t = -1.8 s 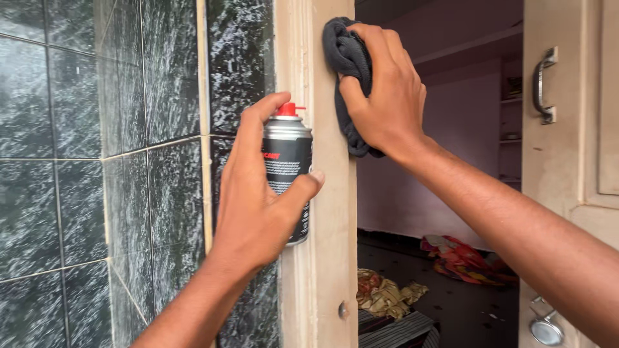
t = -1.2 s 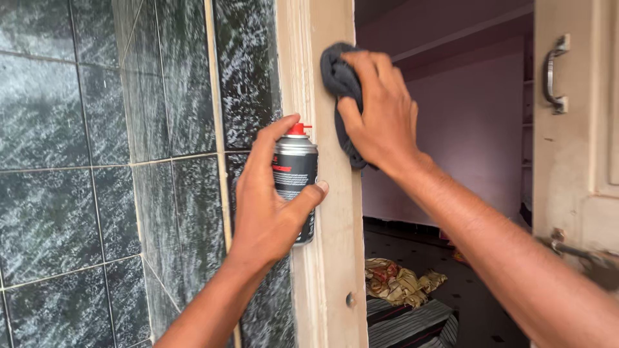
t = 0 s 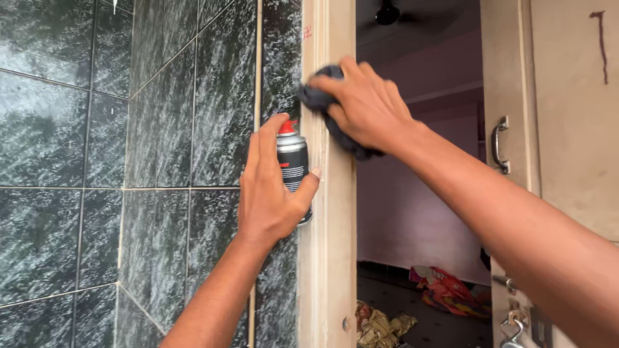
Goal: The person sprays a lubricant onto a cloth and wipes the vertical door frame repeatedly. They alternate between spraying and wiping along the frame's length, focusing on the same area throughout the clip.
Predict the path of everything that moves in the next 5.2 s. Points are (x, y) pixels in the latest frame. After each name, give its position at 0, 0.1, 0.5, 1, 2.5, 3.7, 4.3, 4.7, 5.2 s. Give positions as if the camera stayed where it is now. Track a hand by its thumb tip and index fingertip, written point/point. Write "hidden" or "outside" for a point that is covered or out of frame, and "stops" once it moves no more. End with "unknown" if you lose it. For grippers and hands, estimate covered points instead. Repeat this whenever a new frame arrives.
black lubricant spray can with red nozzle: (292, 172) (291, 172) (290, 171) (290, 186) (291, 200) (292, 204) (293, 199) (294, 197) (295, 194)
dark gray cloth: (337, 108) (332, 106) (326, 96) (331, 145) (340, 188) (359, 206) (362, 248) (357, 177) (350, 263)
left hand: (312, 169)/(280, 113) (313, 168)/(279, 114) (312, 165)/(277, 112) (312, 181)/(283, 127) (314, 196)/(288, 140) (314, 200)/(293, 147) (315, 196)/(294, 142) stops
right hand: (332, 108)/(312, 87) (324, 100)/(311, 76) (317, 87)/(306, 71) (333, 150)/(311, 120) (343, 193)/(339, 155) (351, 185)/(357, 167) (354, 232)/(359, 206) (350, 160)/(360, 132) (346, 265)/(350, 228)

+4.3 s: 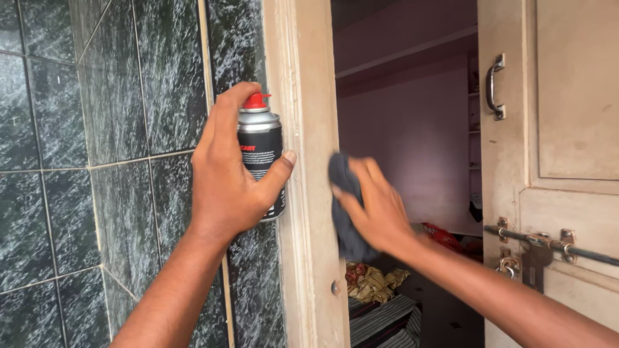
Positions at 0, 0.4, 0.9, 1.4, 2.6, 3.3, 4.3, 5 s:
black lubricant spray can with red nozzle: (259, 158) (261, 156) (261, 151) (262, 150) (257, 150) (260, 149) (274, 158) (276, 155)
dark gray cloth: (349, 207) (338, 129) (336, 224) (317, 87) (318, 150) (314, 111) (351, 181) (357, 233)
left hand: (286, 153)/(252, 87) (287, 155)/(254, 86) (287, 149)/(251, 86) (287, 148)/(251, 82) (284, 146)/(243, 79) (285, 149)/(247, 77) (297, 160)/(275, 98) (303, 156)/(278, 93)
right hand: (339, 191)/(344, 163) (329, 110)/(339, 76) (332, 226)/(333, 187) (313, 79)/(302, 39) (306, 157)/(289, 123) (297, 104)/(285, 66) (342, 158)/(349, 135) (356, 223)/(353, 198)

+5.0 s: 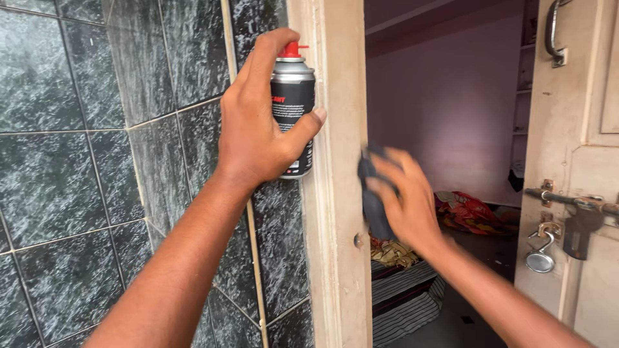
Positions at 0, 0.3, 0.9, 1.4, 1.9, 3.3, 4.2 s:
black lubricant spray can with red nozzle: (291, 110) (290, 109) (285, 125) (300, 187) (304, 186) (302, 199) (305, 196)
dark gray cloth: (376, 193) (386, 263) (361, 255) (364, 249) (368, 275) (375, 269) (379, 248)
left hand: (319, 111)/(291, 43) (317, 109)/(287, 42) (309, 126)/(288, 60) (320, 190)/(298, 130) (320, 196)/(299, 135) (321, 201)/(306, 142) (323, 199)/(311, 137)
right hand: (375, 184)/(372, 159) (390, 267)/(374, 238) (369, 263)/(352, 233) (356, 246)/(351, 217) (361, 265)/(351, 240) (368, 264)/(364, 237) (373, 231)/(373, 206)

